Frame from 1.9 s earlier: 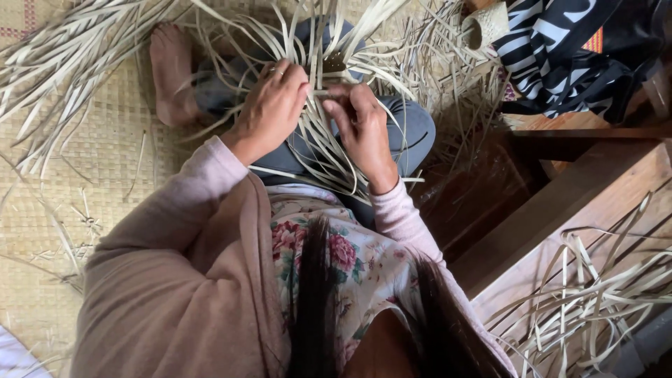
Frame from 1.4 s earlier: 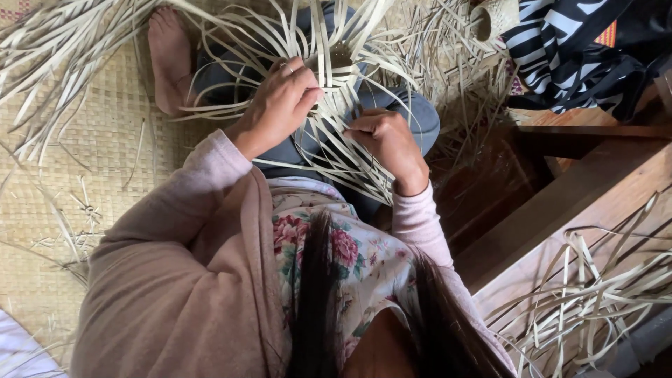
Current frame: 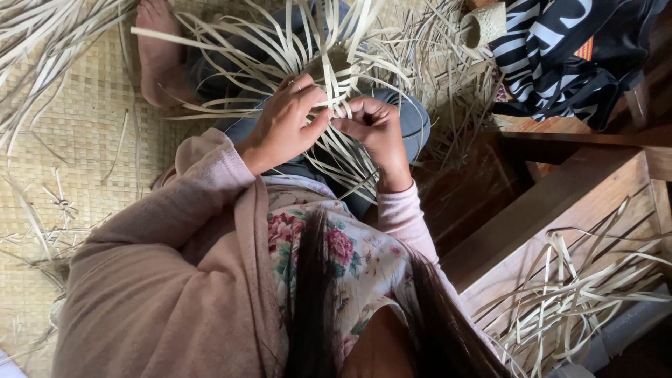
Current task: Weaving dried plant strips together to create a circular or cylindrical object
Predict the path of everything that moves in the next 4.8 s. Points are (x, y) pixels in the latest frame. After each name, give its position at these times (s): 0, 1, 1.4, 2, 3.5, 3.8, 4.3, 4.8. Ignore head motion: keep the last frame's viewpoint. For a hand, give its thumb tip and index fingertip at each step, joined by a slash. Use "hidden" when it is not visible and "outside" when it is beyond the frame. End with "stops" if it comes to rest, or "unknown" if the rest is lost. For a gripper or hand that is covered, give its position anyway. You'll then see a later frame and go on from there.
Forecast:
partly woven basket with long loose strips: (332, 92) (335, 98) (335, 91) (335, 95) (335, 106) stops
left hand: (328, 110)/(320, 108) (324, 113)/(324, 117) (320, 101)/(322, 109) (324, 110)/(324, 113) (330, 103)/(319, 120) (332, 106)/(332, 106) (337, 107)/(325, 124) (339, 102)/(338, 107)
right hand: (335, 125)/(340, 114) (333, 112)/(338, 106) (334, 116)/(333, 111) (342, 94)/(335, 95) (343, 116)/(343, 115) (350, 93)/(352, 83) (346, 91)/(360, 89) (342, 113)/(350, 118)

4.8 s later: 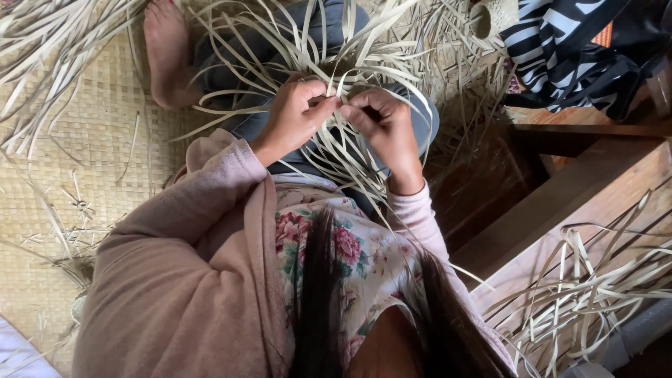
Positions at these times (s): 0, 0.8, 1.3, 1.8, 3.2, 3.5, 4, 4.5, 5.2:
left hand: (338, 97)/(337, 102) (337, 100)/(328, 98) (339, 15)/(345, 10) (249, 21)/(275, 18) (317, 105)/(317, 113) (320, 108)/(314, 114) (322, 111)/(322, 123) (313, 104)/(319, 114) (322, 117)/(323, 122)
right hand: (341, 108)/(349, 113) (339, 111)/(351, 84) (327, 115)/(330, 98) (330, 114)/(328, 86) (340, 110)/(332, 108) (394, 90)/(399, 59) (329, 108)/(329, 100) (326, 121)/(324, 122) (329, 111)/(328, 108)

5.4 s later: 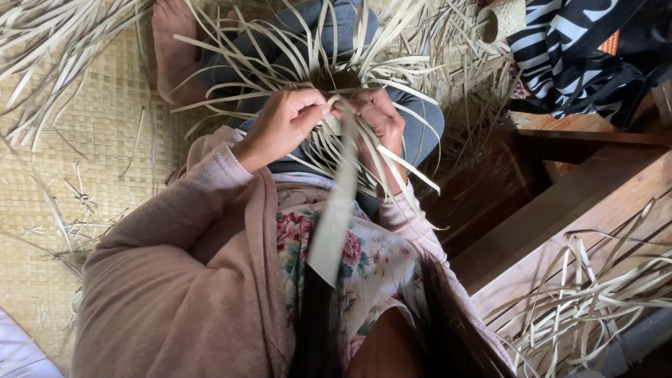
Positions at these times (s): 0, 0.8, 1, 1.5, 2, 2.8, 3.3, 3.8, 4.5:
partly woven basket with long loose strips: (336, 101) (335, 106) (335, 107) (334, 105) (334, 108) (330, 110) (331, 111) (331, 110) (324, 108)
left hand: (326, 111)/(327, 123) (331, 115)/(326, 121) (331, 114)/(323, 125) (327, 105)/(325, 115) (333, 113)/(318, 127) (332, 109)/(325, 110) (346, 77)/(345, 76) (328, 79)/(334, 92) (262, 66)/(225, 76)
right hand: (336, 110)/(340, 110) (340, 107)/(342, 105) (348, 104)/(354, 91) (338, 115)/(339, 114) (343, 105)/(340, 104) (335, 124)/(344, 115) (333, 122)/(343, 118) (335, 129)/(328, 109) (329, 126)/(321, 101)

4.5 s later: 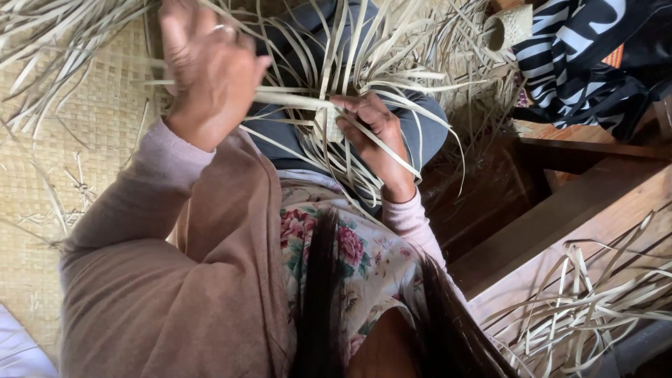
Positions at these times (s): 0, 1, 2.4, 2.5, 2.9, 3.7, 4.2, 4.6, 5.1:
partly woven basket with long loose strips: (333, 107) (336, 111) (322, 85) (324, 88) (333, 103) (339, 110) stops
left hand: (273, 61)/(236, 70) (325, 109)/(326, 120) (312, 81)/(305, 90) (314, 95)/(311, 97) (324, 108)/(315, 120) (326, 111)/(323, 120) (331, 115)/(329, 123) (323, 115)/(325, 127) (328, 120)/(328, 127)
right hand: (338, 125)/(332, 100) (328, 124)/(330, 116) (455, 153)/(448, 141) (513, 167)/(503, 149) (408, 121)/(402, 121) (470, 49)/(482, 36) (343, 118)/(341, 113) (339, 118)/(344, 112) (353, 132)/(341, 120)

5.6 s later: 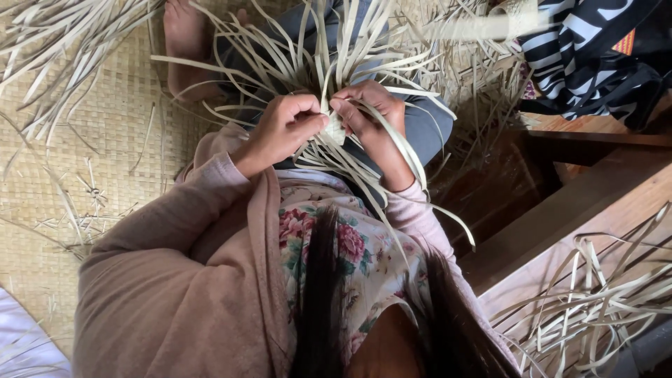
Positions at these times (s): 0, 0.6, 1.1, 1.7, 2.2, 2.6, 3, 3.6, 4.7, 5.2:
left hand: (322, 121)/(318, 132) (337, 134)/(320, 139) (321, 109)/(310, 130) (331, 128)/(333, 123) (327, 114)/(327, 117) (331, 115)/(332, 111) (332, 117)/(330, 124) (326, 115)/(321, 127) (339, 125)/(338, 125) (338, 111)/(337, 112)
right hand: (334, 103)/(336, 100) (324, 107)/(329, 106) (329, 124)/(329, 123) (322, 104)/(322, 99) (329, 99)/(331, 95) (332, 106)/(334, 96) (335, 98)/(339, 91) (340, 120)/(337, 116) (347, 101)/(345, 94) (348, 108)/(359, 102)

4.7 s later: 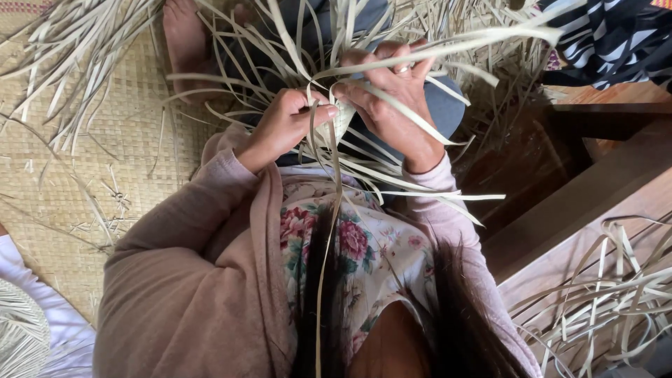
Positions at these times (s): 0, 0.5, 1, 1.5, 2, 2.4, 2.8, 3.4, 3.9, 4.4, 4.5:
partly woven basket with long loose strips: (330, 107) (328, 102) (335, 65) (321, 68) (314, 77) (315, 73) (298, 79) (303, 77) (318, 87) (334, 98) (336, 93)
left hand: (335, 115)/(334, 115) (333, 101)/(332, 102) (339, 67)/(330, 76) (331, 58)/(320, 69) (325, 68)/(330, 62) (326, 34)/(325, 15) outside (298, 55)/(284, 62) (307, 92)/(309, 93) (325, 110)/(325, 111) (324, 105)/(326, 110)
right hand: (339, 91)/(336, 83) (341, 98)/(352, 90) (337, 162)/(328, 157) outside (327, 85)/(327, 61) (322, 84)/(323, 56) (320, 91)/(305, 60) (322, 108)/(300, 85) (393, 132)/(402, 136) (335, 129)/(341, 87) (338, 121)/(346, 81)

